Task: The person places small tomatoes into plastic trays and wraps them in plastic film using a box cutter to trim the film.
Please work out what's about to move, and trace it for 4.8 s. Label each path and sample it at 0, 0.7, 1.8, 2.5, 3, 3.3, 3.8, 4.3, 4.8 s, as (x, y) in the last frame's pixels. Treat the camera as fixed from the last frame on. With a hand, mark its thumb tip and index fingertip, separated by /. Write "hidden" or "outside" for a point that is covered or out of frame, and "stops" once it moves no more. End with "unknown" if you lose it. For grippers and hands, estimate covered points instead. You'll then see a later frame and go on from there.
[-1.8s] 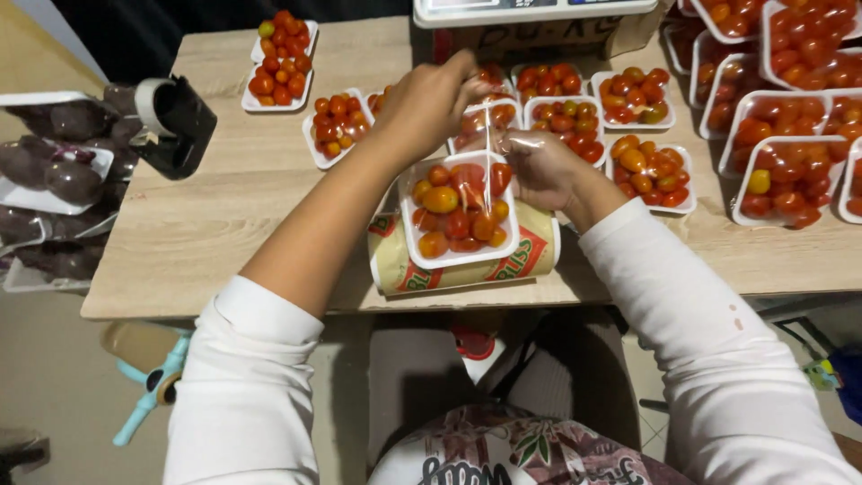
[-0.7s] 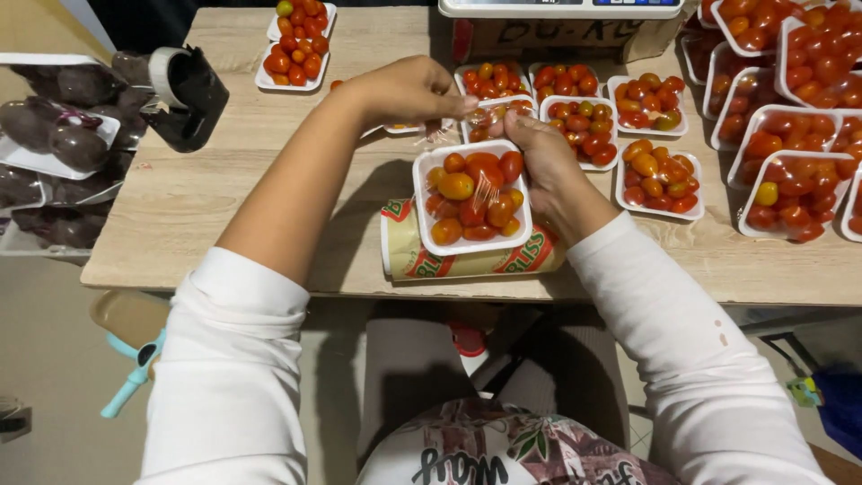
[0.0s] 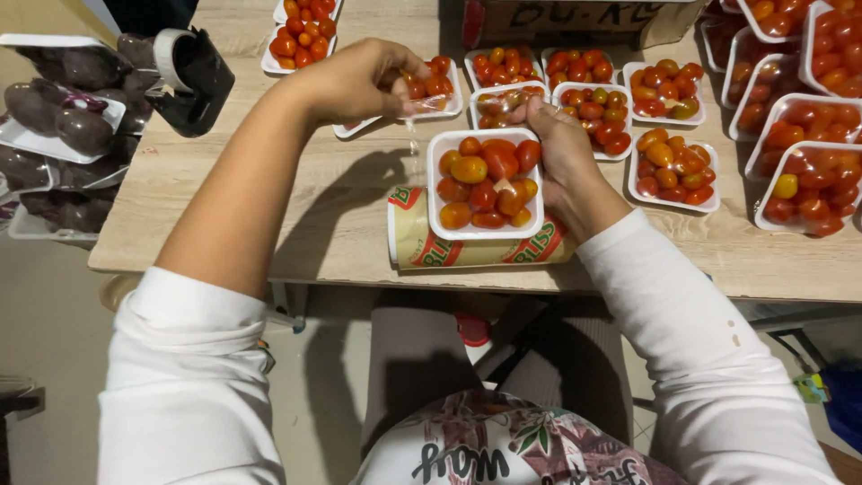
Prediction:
white tray of red and orange tomatoes: (485, 183) (483, 186) (483, 181) (481, 195) (483, 183) (484, 181) (486, 263) (475, 277) (475, 264)
yellow Bliss plastic film roll: (478, 237) (478, 237) (478, 237) (478, 237) (478, 237) (481, 237) (480, 193) (474, 200) (474, 200)
left hand: (412, 115)/(426, 81) (438, 86)/(432, 106) (440, 122)/(440, 133) (449, 156)/(460, 159) (453, 126)/(465, 145) (449, 123)/(453, 127) (452, 207)/(467, 209) (437, 221)/(454, 228) (436, 209)/(451, 222)
right hand: (532, 98)/(520, 118) (529, 98)/(517, 117) (519, 136)/(506, 137) (523, 137)/(507, 164) (539, 124)/(532, 165) (562, 177)/(548, 169) (554, 148)/(543, 153) (603, 253)/(573, 252) (576, 214)/(479, 223)

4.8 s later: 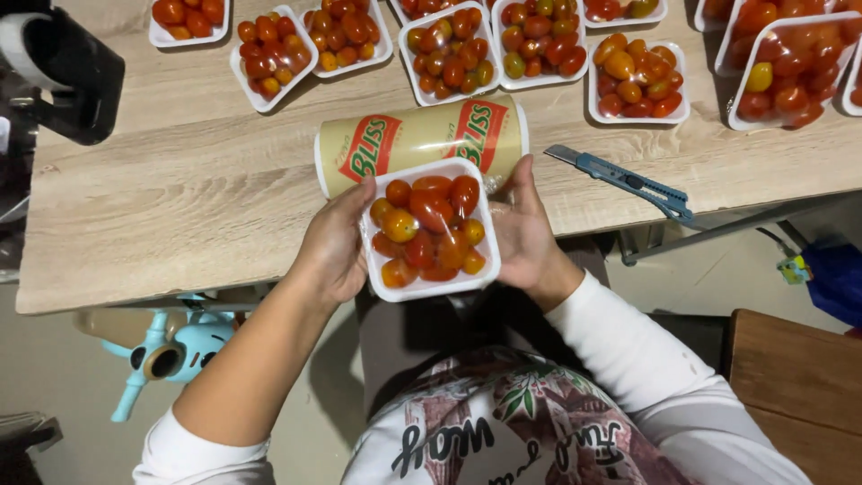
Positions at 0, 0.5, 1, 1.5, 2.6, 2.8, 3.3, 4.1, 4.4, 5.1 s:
white tray of red and orange tomatoes: (430, 230) (440, 260) (443, 254) (448, 252) (445, 271) (439, 267) (436, 260) (433, 265) (437, 267) (436, 322)
blue box cutter: (621, 181) (621, 181) (621, 181) (621, 181) (547, 140) (561, 148) (566, 165) (472, 179) (428, 186) (507, 209)
left hand: (375, 176)/(397, 186) (398, 203)/(410, 215) (348, 229)/(416, 281) (417, 192)/(453, 208) (410, 210)/(451, 211) (404, 207)/(442, 215) (400, 199)/(443, 210) (397, 206)/(439, 213) (400, 202)/(444, 216) (388, 274)/(435, 257)
right hand: (530, 153)/(423, 184) (485, 153)/(417, 204) (470, 170)/(440, 206) (582, 167)/(581, 161) (528, 164)/(486, 173) (561, 167)/(518, 161) (597, 172)/(605, 137) (500, 164)/(503, 166) (447, 170)/(455, 172) (530, 223)/(515, 203)

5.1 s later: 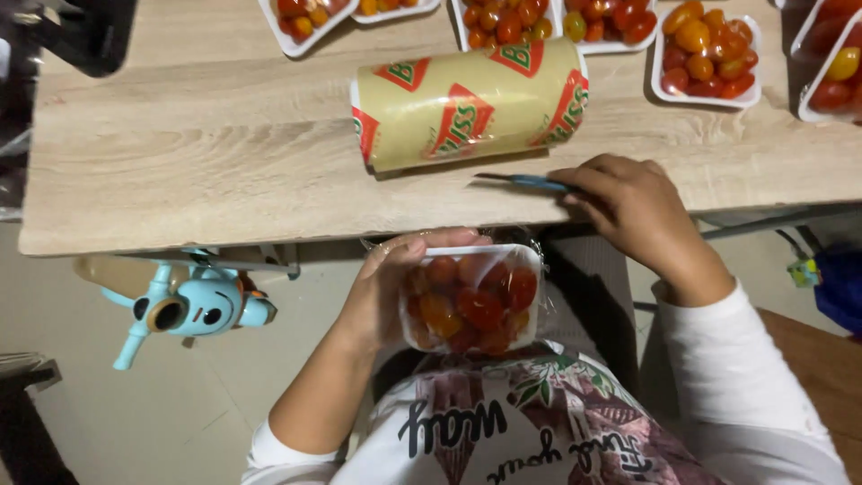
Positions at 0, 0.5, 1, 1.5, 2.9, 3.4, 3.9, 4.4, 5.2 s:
white tray of red and orange tomatoes: (470, 299) (515, 308) (529, 306) (531, 344) (528, 362) (526, 360) (528, 361) (540, 375) (544, 370)
blue box cutter: (545, 185) (595, 171) stops
left hand: (424, 243)/(471, 230) (475, 255)/(514, 246) (488, 266)/(525, 264) (469, 319)/(526, 287) (459, 333)/(524, 295) (460, 335)/(520, 294) (458, 347)/(518, 299) (482, 360)/(538, 313) (476, 345)/(534, 310)
right hand: (570, 201)/(556, 178) (574, 228)/(515, 254) (586, 245)/(570, 247) (664, 317)/(655, 304) (628, 365)/(615, 376) (638, 378)/(632, 375) (652, 350)/(634, 349) (638, 337)/(608, 326) (650, 285)/(647, 291)

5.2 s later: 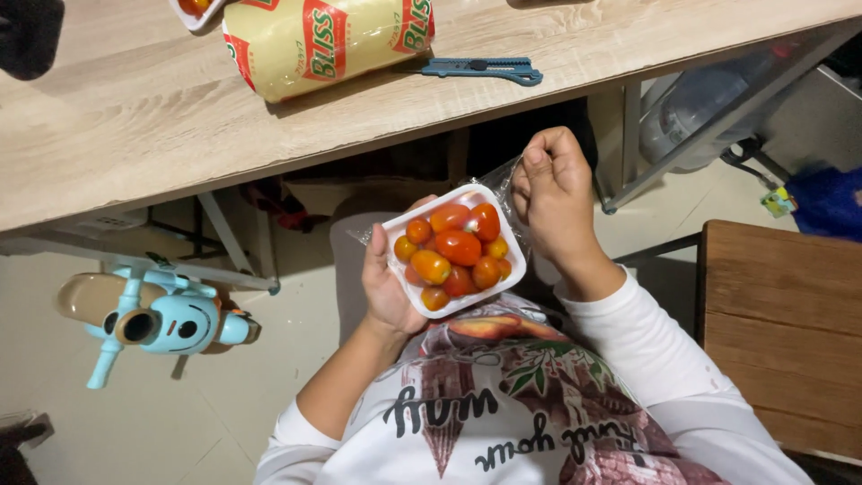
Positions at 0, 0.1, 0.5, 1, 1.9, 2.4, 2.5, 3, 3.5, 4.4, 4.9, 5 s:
white tray of red and orange tomatoes: (453, 251) (457, 251) (479, 249) (488, 245) (471, 172) (402, 200) (406, 202) (414, 217) (419, 221) (447, 234) stops
left hand: (377, 230)/(435, 196) (381, 227)/(442, 195) (417, 212)/(463, 207) (425, 207)/(480, 183) (353, 192)/(426, 156) (316, 207)/(375, 165) (325, 207)/(378, 173) (330, 210)/(394, 186) (333, 206)/(399, 188) (373, 213)/(429, 204) (374, 216)/(414, 213) (375, 217)/(414, 219)
right hand: (534, 145)/(530, 149) (532, 147)/(528, 151) (470, 193)/(475, 200) (477, 205)/(467, 208) (540, 170)/(523, 157) (494, 198)/(508, 173) (492, 194)/(492, 178) (473, 194)/(481, 199) (501, 180)/(498, 183) (514, 170)/(512, 181) (499, 186)/(492, 189) (502, 182)/(491, 199)

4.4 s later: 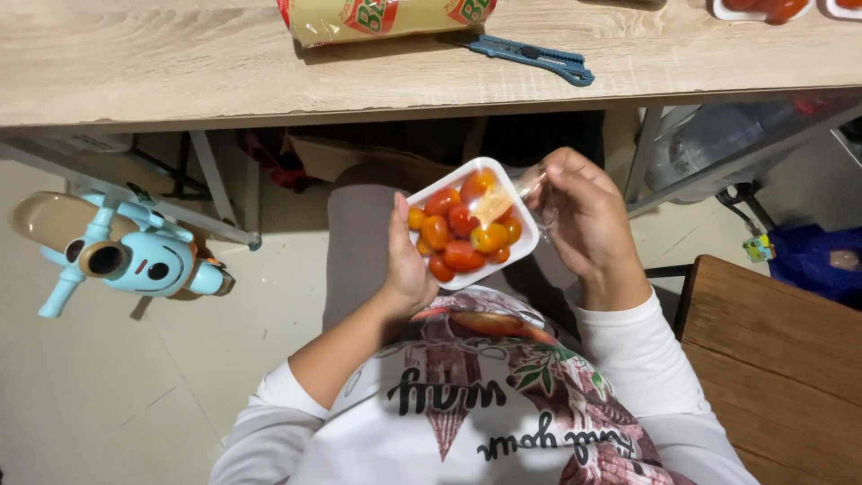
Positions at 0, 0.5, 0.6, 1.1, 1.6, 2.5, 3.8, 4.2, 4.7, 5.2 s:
white tray of red and orange tomatoes: (467, 224) (461, 224) (461, 225) (463, 227) (472, 235) (487, 244) (484, 257) (481, 247) (472, 206) (461, 235)
left hand: (396, 188)/(453, 189) (395, 191)/(433, 196) (395, 193)/(432, 202) (398, 198)/(442, 206) (419, 201)/(446, 220) (426, 184)/(492, 202) (457, 208)/(462, 214) (426, 198)/(457, 210) (408, 201)/(431, 189) (419, 196)/(441, 195)
right hand: (551, 170)/(546, 181) (532, 184)/(524, 186) (536, 181)/(520, 196) (544, 179)/(510, 179) (539, 166)/(537, 168) (519, 173)/(512, 176) (522, 185)/(506, 179) (527, 180)/(503, 166) (538, 184)/(516, 167) (514, 190)/(497, 177)

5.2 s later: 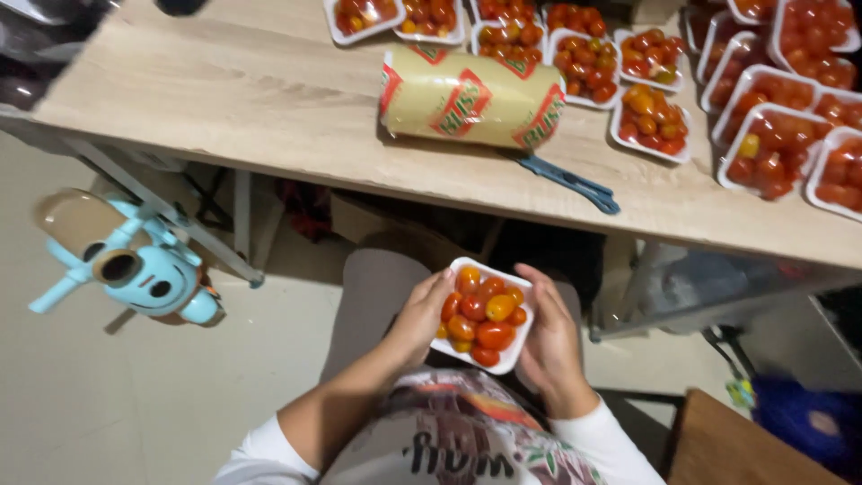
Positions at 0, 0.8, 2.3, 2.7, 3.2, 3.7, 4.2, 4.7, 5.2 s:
white tray of red and orange tomatoes: (482, 315) (348, 43) stops
white tray of mostly red tomatoes: outside outside outside (266, 20) (222, 84) (259, 102) stops
small red tomato: hidden hidden outside (243, 16) (192, 79) (233, 108) (185, 73) (182, 109) (175, 121)
left hand: (453, 272)/(471, 275) (306, 15)/(327, 25) outside (222, 31)/(227, 35) (159, 92)/(176, 85) (197, 119)/(178, 97) (187, 90)/(173, 60) (184, 119)/(171, 93) (169, 128)/(162, 106)
right hand: (538, 285)/(523, 269) (554, 224)/(564, 211) (513, 181)/(529, 172) (513, 186)/(525, 179) (508, 175)/(518, 169) (443, 174)/(442, 174) (381, 165)/(378, 168) (252, 132)/(222, 113) (228, 107)/(226, 108)

